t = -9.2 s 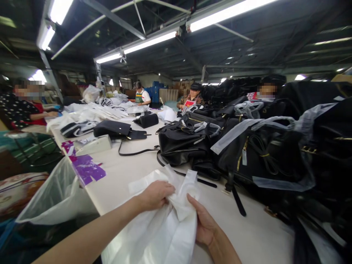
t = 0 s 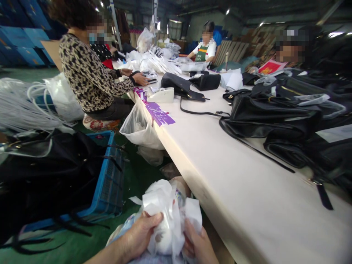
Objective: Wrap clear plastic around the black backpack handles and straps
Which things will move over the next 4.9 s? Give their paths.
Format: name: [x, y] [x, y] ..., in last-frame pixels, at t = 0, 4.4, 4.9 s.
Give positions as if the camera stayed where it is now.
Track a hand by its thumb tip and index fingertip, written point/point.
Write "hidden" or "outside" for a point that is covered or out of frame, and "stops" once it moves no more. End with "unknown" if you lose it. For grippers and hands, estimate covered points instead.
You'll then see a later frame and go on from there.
bundle of translucent white plastic strips: [166, 219] [138, 210] [138, 183]
right hand: [184, 219]/[180, 227] [155, 219]/[157, 228] [178, 175]/[168, 175]

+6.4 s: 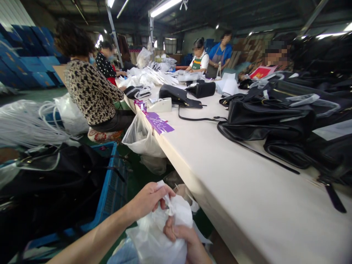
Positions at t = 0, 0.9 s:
left hand: [171, 186]/[173, 200] [162, 213]/[162, 217]
right hand: [174, 229]/[167, 225] [171, 237]/[167, 240]

